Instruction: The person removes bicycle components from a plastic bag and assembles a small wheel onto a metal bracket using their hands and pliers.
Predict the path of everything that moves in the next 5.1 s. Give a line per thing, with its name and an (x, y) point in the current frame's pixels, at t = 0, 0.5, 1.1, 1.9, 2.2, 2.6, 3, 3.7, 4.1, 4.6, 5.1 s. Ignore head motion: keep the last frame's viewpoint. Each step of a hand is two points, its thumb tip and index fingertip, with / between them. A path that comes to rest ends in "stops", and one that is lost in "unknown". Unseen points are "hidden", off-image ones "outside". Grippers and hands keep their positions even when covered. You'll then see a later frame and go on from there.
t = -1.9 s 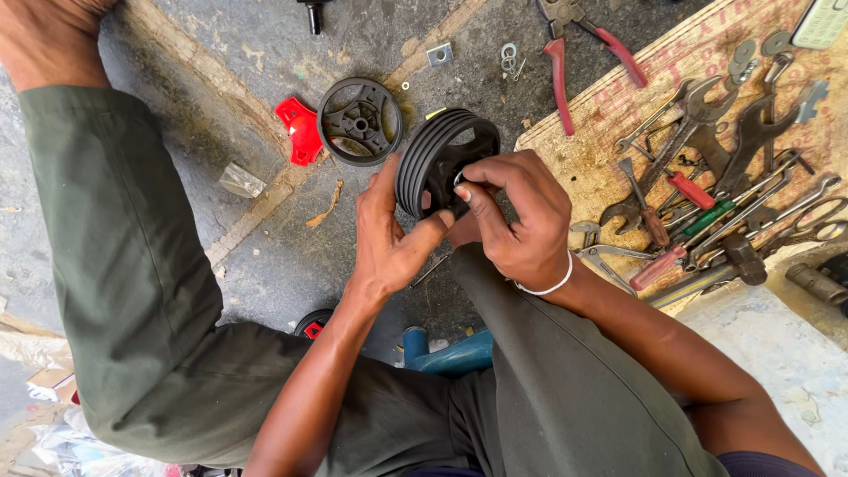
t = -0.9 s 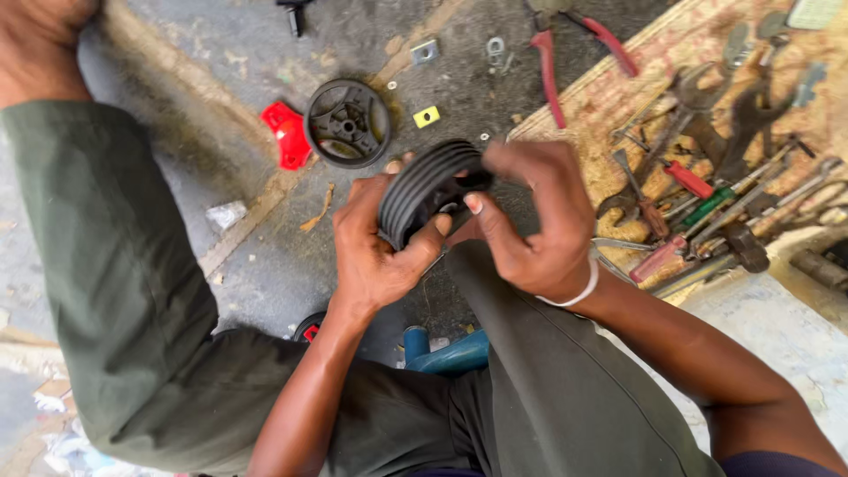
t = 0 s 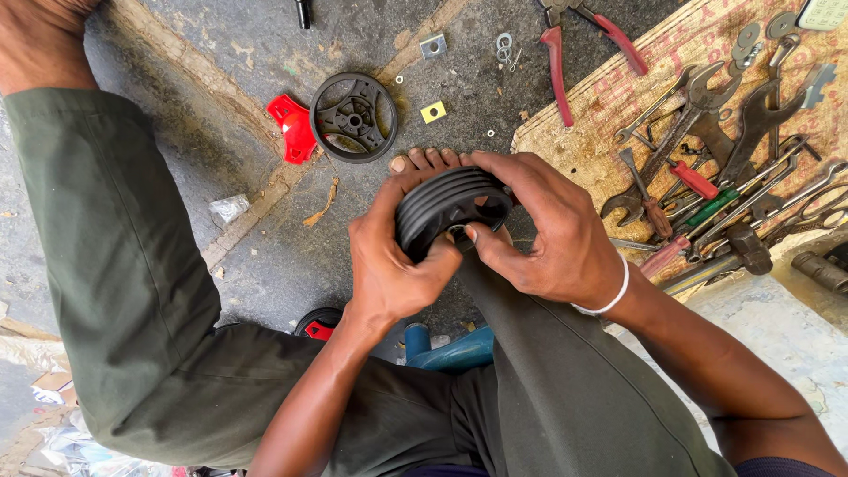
black plastic wheel with metal bracket: (453, 215) (464, 236) (476, 237) (414, 194) (368, 166) (368, 167) (379, 168) (409, 175) (419, 157) (431, 153) (431, 155)
red-handled pliers: (570, 23) (570, 23) (570, 23) (570, 23) (568, 17) (597, 21) (676, 46) (589, 34) (746, 84) (568, 172) (531, 170)
left hand: (438, 238)/(429, 181) (446, 254)/(436, 218) (455, 252)/(442, 198) (404, 211)/(385, 163) (363, 181)/(339, 139) (361, 184)/(350, 149) (366, 179)/(374, 168) (395, 183)/(402, 153) (357, 161)/(413, 147) (412, 194)/(429, 140) (409, 203)/(432, 137)
right hand: (476, 233)/(478, 153) (487, 253)/(502, 183) (497, 256)/(521, 186) (577, 78)/(584, 59) (562, 46)/(599, 3) (601, 39)/(613, 10) (659, 26)/outside (600, 56)/(583, 63) (718, 92)/(782, 16) (641, 157)/(800, 68) (614, 176)/(828, 35)

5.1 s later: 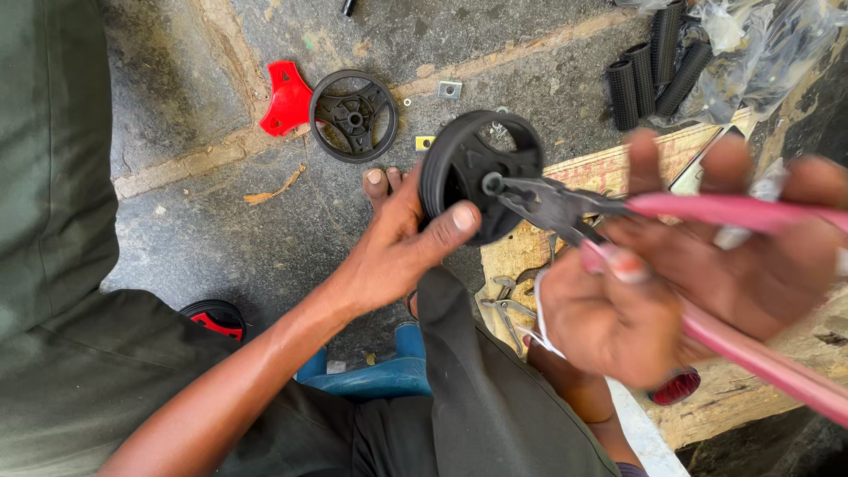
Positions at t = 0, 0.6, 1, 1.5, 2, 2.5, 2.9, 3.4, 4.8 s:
black plastic wheel with metal bracket: (482, 176) (488, 181) (488, 188) (491, 182) (464, 170) (470, 177) (465, 175) (452, 156) (455, 170)
red-handled pliers: (610, 223) (623, 248) (617, 241) (607, 234) (660, 122) (566, 117) stops
small metal cotter pin: (506, 127) (506, 127) (506, 127) (506, 127) (506, 127) (506, 127) (506, 127) (507, 129) (476, 179)
left hand: (464, 212)/(471, 160) (471, 229)/(475, 171) (473, 236)/(475, 167) (474, 237)/(466, 161) (464, 236)/(458, 163) (482, 259)/(460, 176) (464, 250)/(448, 187) (458, 221)/(445, 157) (462, 226)/(447, 200)
right hand: (651, 249)/(811, 207) (660, 281)/(818, 263) (648, 268)/(771, 245) (629, 243)/(713, 212) (635, 101)/(664, 73) (495, 196)/(506, 179) (520, 176)/(529, 162) (503, 135)/(509, 144) (484, 189)/(492, 179)

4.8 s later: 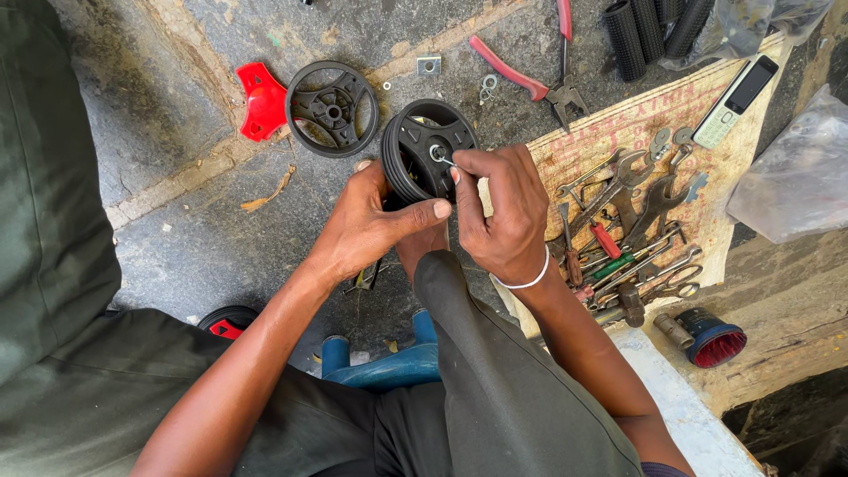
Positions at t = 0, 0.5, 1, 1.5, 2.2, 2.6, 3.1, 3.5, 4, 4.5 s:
black plastic wheel with metal bracket: (429, 152) (436, 169) (439, 169) (424, 155) (403, 172) (378, 156) (381, 151) (384, 155) (379, 161) (373, 141)
red-handled pliers: (553, 80) (553, 80) (553, 80) (551, 84) (627, 170) (490, 217) (466, 206) (465, 211) (456, 224) (459, 201)
small metal cotter pin: (447, 160) (447, 182) (456, 172) (432, 150) (417, 171) (392, 156) (401, 156) hidden hidden hidden
left hand: (443, 211)/(428, 185) (445, 230)/(428, 186) (447, 233)/(432, 182) (406, 190)/(416, 165) (405, 191)/(402, 167) (381, 176)/(371, 141) (390, 182)/(360, 164) (391, 182)/(361, 167) (389, 187)/(362, 161) (383, 168)/(352, 150)
right hand: (459, 169)/(463, 158) (459, 190)/(455, 175) (456, 181)/(463, 171) (545, 110)/(574, 68) (624, 160)/(621, 137) (495, 278)/(494, 263) (471, 251)/(480, 243) (465, 249)/(483, 244) (464, 246)/(468, 268) (459, 237)/(460, 203)

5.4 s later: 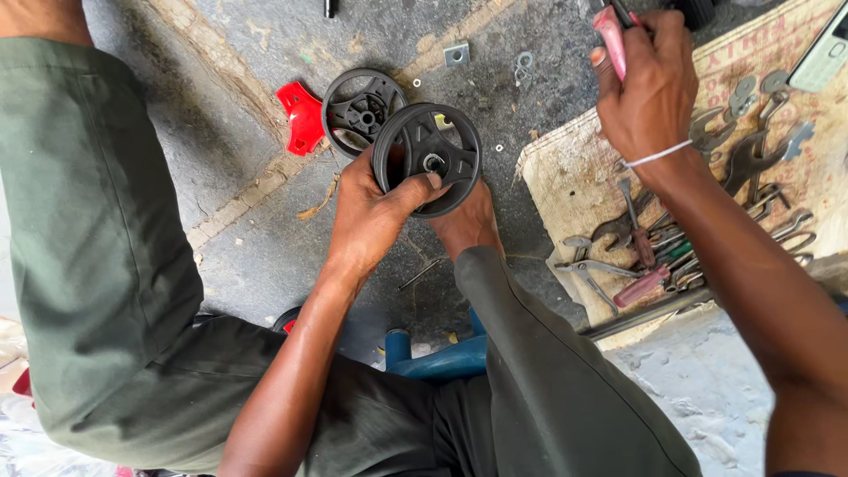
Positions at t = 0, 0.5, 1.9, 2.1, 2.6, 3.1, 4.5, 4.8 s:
black plastic wheel with metal bracket: (427, 160) (429, 151) (162, 106) (159, 117) (54, 168) (146, 126) (415, 174) (415, 188)
red-handled pliers: (612, 21) (574, 132) (563, 62) (551, 69) stops
red three-armed hub cap: (301, 118) (301, 118) (301, 118) (301, 118) (264, 131) (313, 126) (479, 234) (455, 219)
red three-armed hub cap: hidden hidden hidden hidden (298, 166) (333, 132) stops
small metal cotter pin: (435, 163) (438, 161) hidden (173, 125) (76, 177) (160, 130) hidden hidden
left hand: (428, 183)/(424, 152) (451, 192)/(413, 132) (164, 131)/(179, 116) (128, 157)/(156, 128) outside/(5, 162) (71, 164)/(130, 114) (378, 258)/(387, 166) (395, 288)/(401, 168)
right hand: (604, 68)/(615, 45) (582, 218)/(552, 200) (534, 125)/(548, 89) (373, 147)/(346, 106) (310, 145)/(288, 139) (392, 127)/(394, 108) (515, 215)/(517, 203) (501, 212)/(509, 191)

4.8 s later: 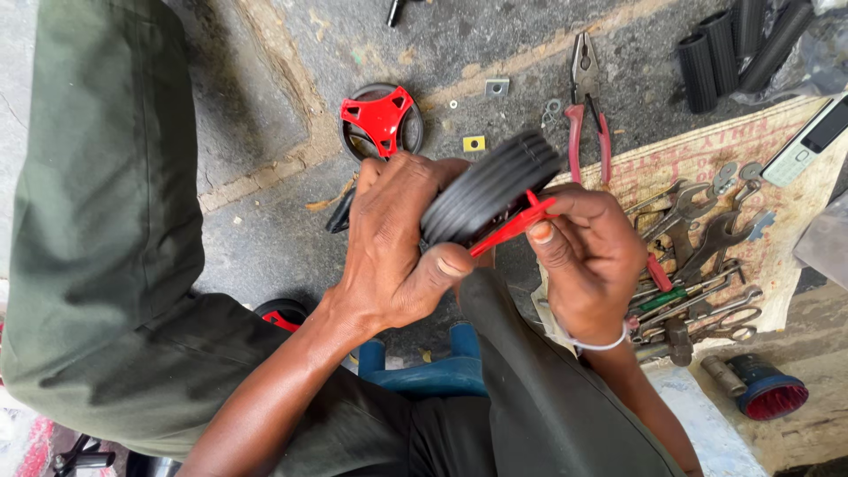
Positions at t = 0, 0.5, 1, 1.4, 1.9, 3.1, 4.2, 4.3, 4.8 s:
black plastic wheel with metal bracket: (490, 189) (516, 201) (538, 221) (518, 241) (523, 266) (572, 256) (641, 221) (611, 229) (581, 266)
red three-armed hub cap: (511, 227) (516, 227) (538, 246) (511, 260) (549, 280) (507, 271) (521, 234) (520, 246) (527, 280)
left hand: (470, 280)/(464, 169) (503, 270)/(473, 167) (503, 284)/(489, 186) (528, 296)/(496, 195) (532, 310)/(501, 228) (526, 295)/(487, 229) (454, 219)/(442, 191) (479, 245)/(453, 190) (522, 319)/(503, 229)
right hand: (541, 229)/(549, 211) (535, 226)/(555, 196) (529, 237)/(554, 182) (491, 258)/(499, 188) (475, 289)/(510, 217) (497, 273)/(509, 204) (540, 218)/(513, 181) (539, 236)/(522, 188) (504, 275)/(524, 214)

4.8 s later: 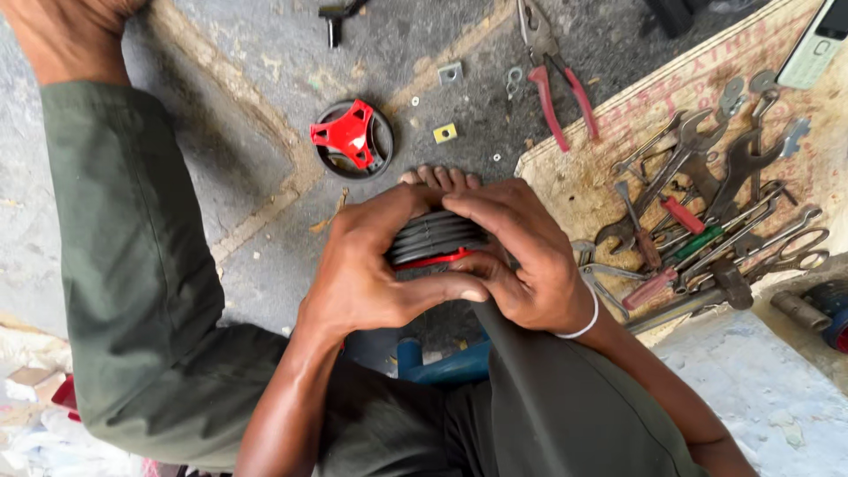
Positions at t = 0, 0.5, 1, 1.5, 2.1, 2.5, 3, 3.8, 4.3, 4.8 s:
black plastic wheel with metal bracket: (437, 240) (411, 237) (240, 319) (301, 331) stops
black plastic wheel: (354, 139) (354, 139) (354, 139) (365, 131) (340, 113) (339, 86) (388, 107) (417, 168) (431, 112) (357, 169)
red three-armed hub cap: (435, 260) hidden hidden hidden hidden (301, 332) stops
red three-armed hub cap: (347, 133) (347, 133) (347, 133) (374, 121) (440, 134) stops
black metal bracket with axle bolt: (344, 9) (344, 9) (344, 9) (416, 82) (486, 153) (476, 155) (491, 155) (484, 182) (546, 207) (357, 254)
left hand: (478, 296)/(445, 213) (438, 259)/(392, 219) (328, 254)/(302, 233) (396, 165)/(385, 86) (283, 105)/(304, 60) (287, 116)/(328, 66) (410, 156)/(366, 122) (365, 127)/(391, 111) (360, 184)/(361, 146) (390, 211)/(376, 196)
right hand: (457, 256)/(460, 194) (463, 249)/(467, 183) (516, 65)/(528, 40) (478, 28)/(497, 27) (475, 175)/(474, 150) (464, 178)/(463, 150) (476, 178)/(476, 152) (466, 207)/(468, 181) (504, 174)/(471, 179) (525, 110)/(528, 91)

